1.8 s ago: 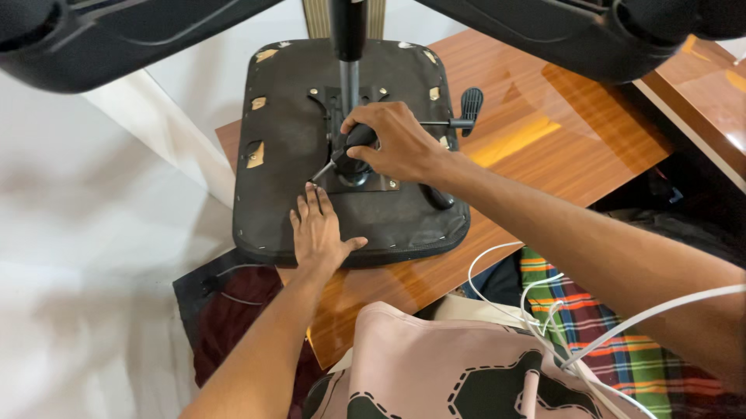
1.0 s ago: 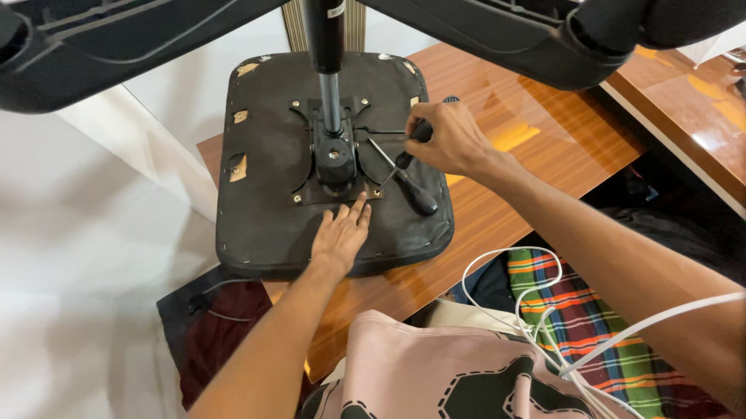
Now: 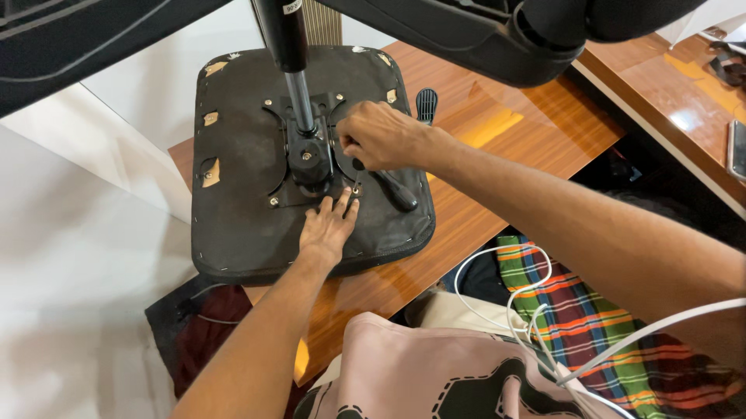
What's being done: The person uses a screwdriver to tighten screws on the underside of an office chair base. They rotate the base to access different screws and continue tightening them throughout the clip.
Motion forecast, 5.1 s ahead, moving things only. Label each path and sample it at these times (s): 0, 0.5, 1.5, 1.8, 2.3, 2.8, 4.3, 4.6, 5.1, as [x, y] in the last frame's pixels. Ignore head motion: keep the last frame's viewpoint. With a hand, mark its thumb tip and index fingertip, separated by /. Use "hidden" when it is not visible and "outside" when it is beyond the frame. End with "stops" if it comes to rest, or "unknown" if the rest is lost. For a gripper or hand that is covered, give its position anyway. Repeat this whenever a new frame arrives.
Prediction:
black-handled screwdriver: [357, 161] [362, 157] [366, 158] [364, 159] [362, 161] [364, 156] [342, 170] [348, 153] [362, 150]
right hand: [351, 152]/[355, 149] [363, 153]/[356, 131] [358, 150]/[375, 139] [368, 158]/[356, 141] [376, 155]/[376, 148] [374, 149]/[359, 152] [334, 179]/[322, 143] [349, 163]/[331, 117] [351, 167]/[352, 116]

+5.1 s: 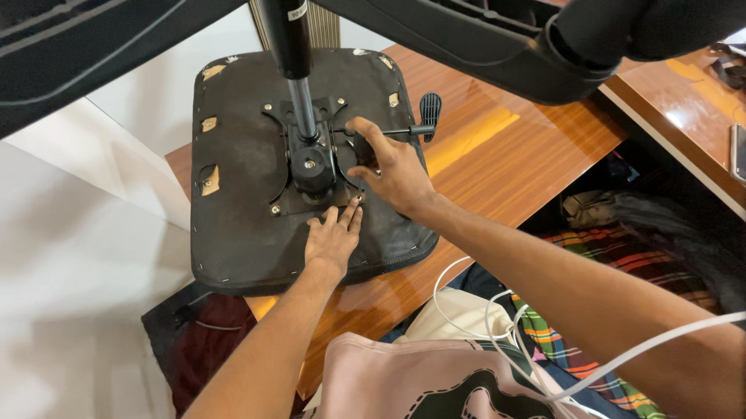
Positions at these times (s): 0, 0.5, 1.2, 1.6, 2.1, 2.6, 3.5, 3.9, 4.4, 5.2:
black-handled screwdriver: [364, 157] [349, 168] [356, 161] [359, 158] [348, 167] [357, 158] [358, 155] [354, 158] [348, 162] [347, 158]
right hand: [352, 175]/[353, 123] [345, 184]/[329, 135] [362, 176]/[337, 128] [349, 172]/[343, 121] [343, 179]/[328, 132] [362, 173]/[342, 125] [352, 174]/[347, 118] [353, 176]/[341, 124] [348, 177]/[330, 127] [349, 174]/[330, 125]

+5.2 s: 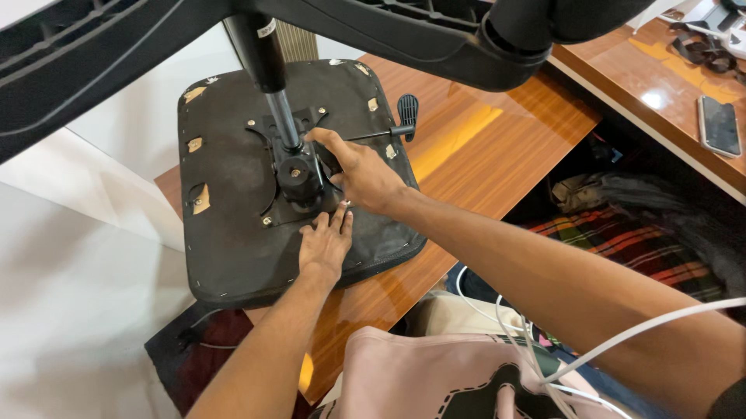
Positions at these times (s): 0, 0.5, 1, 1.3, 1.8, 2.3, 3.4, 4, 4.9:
black-handled screwdriver: [331, 165] [340, 161] [331, 168] [337, 162] [335, 169] [335, 166] [341, 167] [347, 166] [355, 166]
right hand: [335, 180]/[311, 134] [331, 177]/[325, 125] [328, 183]/[308, 136] [336, 178]/[323, 125] [332, 184]/[314, 133] [332, 184]/[318, 133] [344, 150]/[313, 133] [344, 149]/[330, 134] [361, 149]/[340, 136]

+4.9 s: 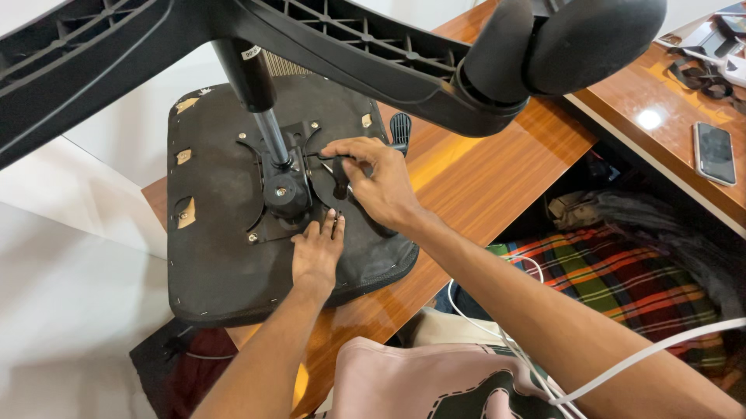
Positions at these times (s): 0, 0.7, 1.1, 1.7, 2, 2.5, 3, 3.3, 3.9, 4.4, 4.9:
right hand: [347, 167]/[326, 154] [325, 174]/[320, 158] [331, 169]/[321, 152] [322, 178]/[316, 160] [337, 169]/[318, 153] [340, 168]/[315, 155] [341, 168]/[316, 154] [325, 173]/[316, 153] [323, 175]/[314, 154] [329, 170]/[322, 154] [331, 174]/[324, 159]

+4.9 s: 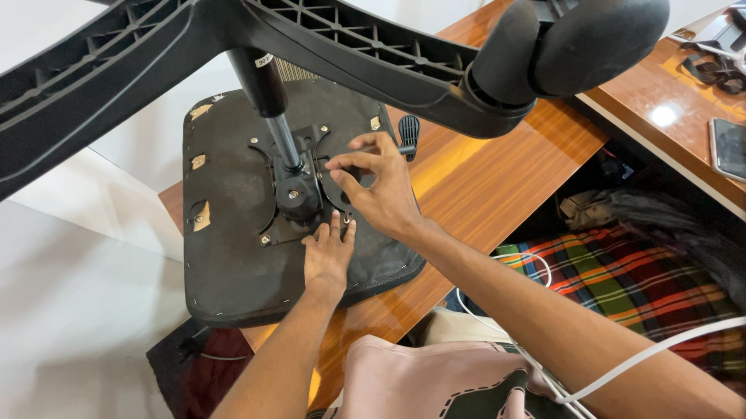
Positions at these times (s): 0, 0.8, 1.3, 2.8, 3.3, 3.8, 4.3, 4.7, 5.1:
black-handled screwdriver: [346, 190] [344, 190] [340, 191] [349, 189] [348, 183] [347, 187] [356, 185] [357, 179] [353, 187]
left hand: [327, 267]/[353, 218] [333, 256]/[354, 219] [328, 267]/[352, 219] [329, 267]/[350, 223] [346, 267]/[352, 237] [364, 284]/[355, 244] [356, 279]/[352, 249] [370, 279]/[352, 229] [350, 280]/[356, 231]
right hand: [339, 176]/[332, 161] [339, 171]/[326, 157] [339, 176]/[322, 159] [355, 176]/[335, 153] [356, 167]/[335, 149] [352, 165]/[331, 156] [359, 165]/[345, 152] [369, 161]/[349, 143] [361, 167]/[339, 151]

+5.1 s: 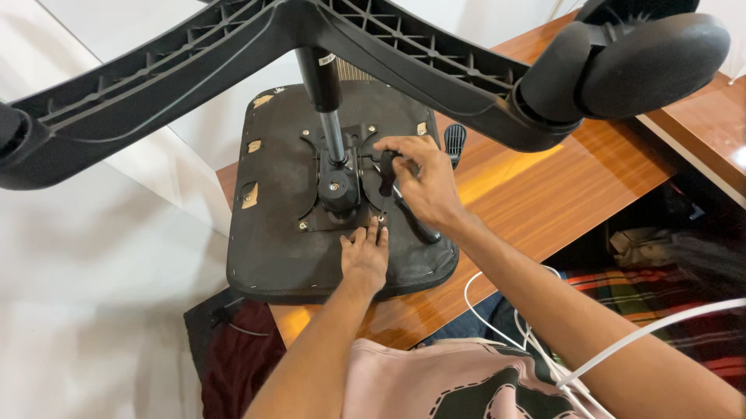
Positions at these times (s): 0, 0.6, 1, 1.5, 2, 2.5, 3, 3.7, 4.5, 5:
right hand: [396, 165]/[377, 147] [381, 166]/[371, 151] [381, 170]/[371, 150] [391, 164]/[377, 143] [393, 162]/[375, 145] [383, 163]/[375, 149] [382, 161]/[376, 149] [388, 159]/[377, 145] [389, 156]/[379, 141] [381, 161]/[376, 144]

